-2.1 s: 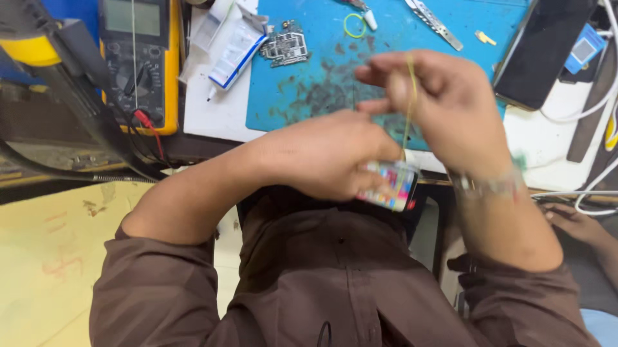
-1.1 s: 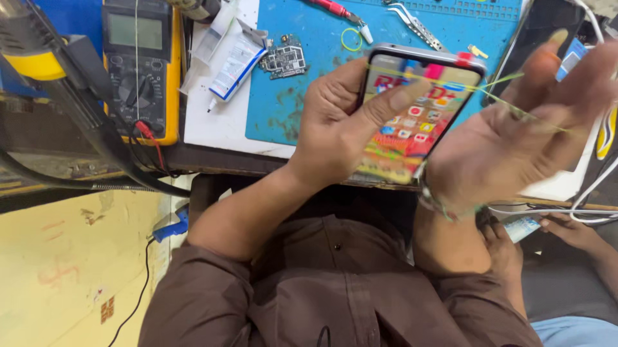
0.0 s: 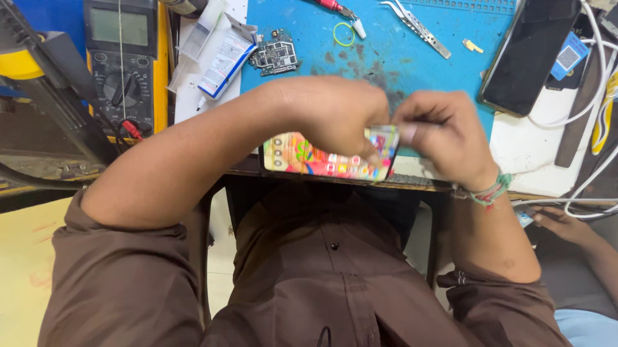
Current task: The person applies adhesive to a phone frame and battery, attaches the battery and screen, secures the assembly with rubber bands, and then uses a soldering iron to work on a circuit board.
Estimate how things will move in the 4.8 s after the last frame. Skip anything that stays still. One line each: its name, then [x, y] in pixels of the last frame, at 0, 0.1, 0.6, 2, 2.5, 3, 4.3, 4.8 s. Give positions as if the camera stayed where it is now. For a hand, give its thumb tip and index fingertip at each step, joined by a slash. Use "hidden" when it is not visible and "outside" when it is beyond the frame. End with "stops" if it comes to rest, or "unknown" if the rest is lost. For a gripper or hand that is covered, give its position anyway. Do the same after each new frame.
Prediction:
white smartphone: [330, 154] [327, 131] [326, 115] [356, 133] [368, 128] [332, 32] [416, 37] [371, 84]
yellow-green rubber band: [384, 140] [380, 117] [365, 110] [388, 121] [415, 121] hidden hidden [420, 64]
yellow-green rubber band: [345, 34] [345, 34] hidden hidden [380, 161] [418, 128] [436, 88] [414, 81]
left hand: [371, 161]/[355, 140] [373, 139]/[357, 118] [336, 114]/[325, 86] [333, 149]/[354, 98] [340, 156]/[351, 79] [351, 77]/[343, 3] [402, 101]/[364, 13] [338, 123]/[359, 39]
right hand: [402, 128]/[400, 126] [401, 89]/[402, 88] [347, 41]/[345, 26] [373, 126]/[375, 102] [368, 188]/[350, 140] [517, 207]/[534, 98] [458, 101]/[501, 56] [405, 90]/[419, 54]

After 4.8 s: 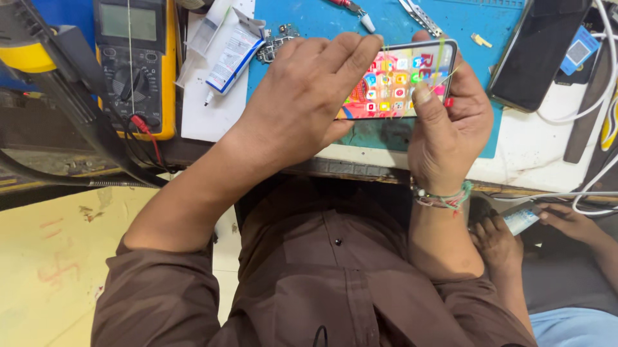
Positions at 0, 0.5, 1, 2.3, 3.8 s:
white smartphone: [386, 82] [389, 84] [384, 108] [396, 66] [388, 115]
yellow-green rubber band: [439, 63] [436, 63] [433, 84] [425, 35] [427, 128]
yellow-green rubber band: [435, 82] [434, 73] [410, 81] [386, 76] [392, 117]
left hand: [349, 122]/[377, 35] [350, 123]/[380, 35] [348, 115]/[383, 62] [385, 123]/[375, 74] [354, 122]/[396, 80]
right hand: [421, 90]/[438, 52] [426, 68]/[436, 37] [406, 89]/[407, 84] [400, 104]/[415, 100] [451, 110]/[454, 101]

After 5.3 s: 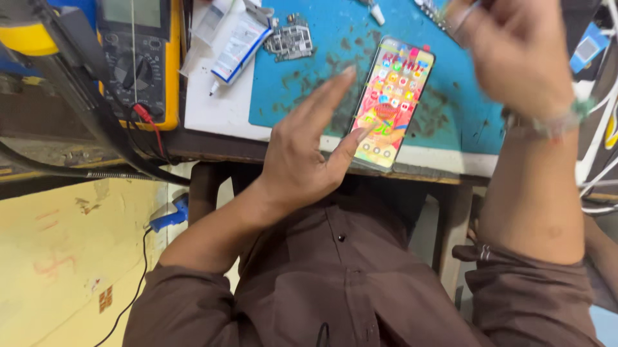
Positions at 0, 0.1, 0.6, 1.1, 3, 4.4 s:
white smartphone: [393, 103] [393, 103] [393, 103] [393, 103] outside [452, 92]
yellow-green rubber band: [464, 17] [451, 43] [401, 145] [486, 147] [463, 77] [447, 65]
left hand: [361, 141]/[350, 76] [374, 135]/[364, 64] [359, 132]/[362, 126] [385, 173]/[431, 40] [451, 60]/outside [413, 149]/[535, 95]
right hand: [455, 4]/outside [397, 104]/[404, 90] [412, 146]/[410, 129] [451, 165]/[519, 91] [457, 128]/[451, 123] [466, 82]/[473, 57]

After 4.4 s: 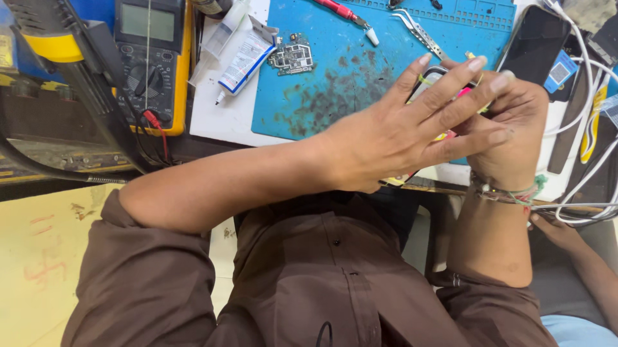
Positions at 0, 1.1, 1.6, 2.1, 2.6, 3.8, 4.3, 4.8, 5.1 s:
white smartphone: [435, 111] [390, 93] [353, 69] [330, 65] [338, 70] [406, 100] [407, 110] [401, 117] [396, 114]
yellow-green rubber band: hidden [401, 52] [331, 21] [281, 20] [289, 23] [448, 101] [475, 110] [467, 117] [455, 109]
yellow-green rubber band: hidden [386, 100] [354, 69] [323, 54] [328, 56] [393, 98] [418, 112] [412, 120] [414, 113]
yellow-green rubber band: [430, 87] [394, 77] [354, 87] [349, 85] [344, 84] [424, 109] [394, 116] [391, 126] [394, 114]
left hand: [402, 163]/[506, 114] [346, 68]/[419, 80] [289, 50]/[382, 48] [245, 40]/[363, 28] [263, 49]/[369, 34] [386, 102]/[390, 48] [359, 108]/[354, 63] [356, 126]/[362, 108] [330, 97]/[357, 80]
right hand: [448, 102]/[454, 80] [414, 107]/[451, 103] [365, 149]/[371, 143] [368, 157]/[377, 149] [369, 143]/[381, 142] [506, 108]/[479, 119] [448, 121]/[450, 112] [440, 123]/[444, 113] [465, 96]/[442, 83]

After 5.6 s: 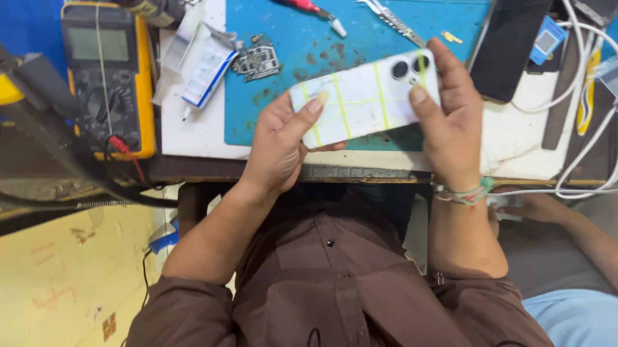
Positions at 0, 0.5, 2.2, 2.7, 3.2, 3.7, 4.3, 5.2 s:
white smartphone: [365, 98] [379, 91] [357, 80] [362, 71] stops
yellow-green rubber band: [423, 75] [433, 61] [398, 51] [393, 36] stops
yellow-green rubber band: [380, 95] [386, 84] [367, 73] [367, 61] stops
yellow-green rubber band: [359, 101] [365, 95] [353, 85] [353, 73] stops
blue rotary tool with metal tip: hidden hidden hidden outside [429, 113] [419, 107] [418, 110] [451, 94]
left hand: [317, 100]/[331, 86] [320, 105]/[329, 83] [341, 134]/[314, 67] [348, 127]/[325, 63] [351, 126]/[325, 71] stops
right hand: [415, 92]/[434, 44] [407, 104]/[452, 45] [470, 17]/outside [485, 33]/[506, 5] [412, 127]/[437, 88] [407, 122]/[421, 82] [403, 124]/[418, 88] [437, 105]/[461, 68]

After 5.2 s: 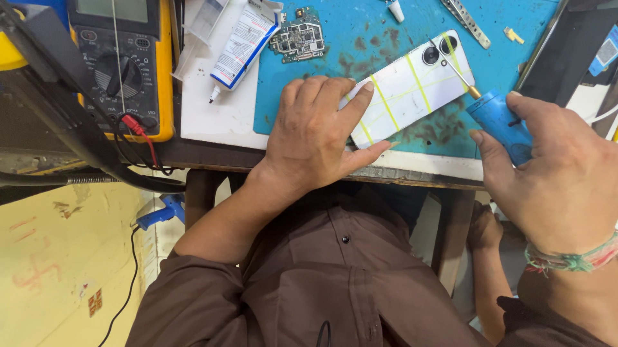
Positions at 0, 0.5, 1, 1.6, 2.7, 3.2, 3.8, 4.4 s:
blue rotary tool with metal tip: [500, 125] [485, 128] [477, 137] [465, 193] [455, 195] [425, 203] [442, 187] [445, 188]
left hand: [384, 145]/[365, 86] [384, 145]/[364, 86] [385, 145]/[365, 86] [379, 144]/[354, 79] [382, 152]/[352, 84] [381, 158]/[350, 78] [371, 156]/[343, 77] [370, 160]/[340, 81]
right hand: [482, 134]/[518, 100] [468, 141]/[496, 110] [458, 143]/[491, 114] [446, 192]/[480, 182] [435, 193]/[467, 183] [408, 206]/[436, 187] [431, 197]/[449, 171] [434, 199]/[450, 172]

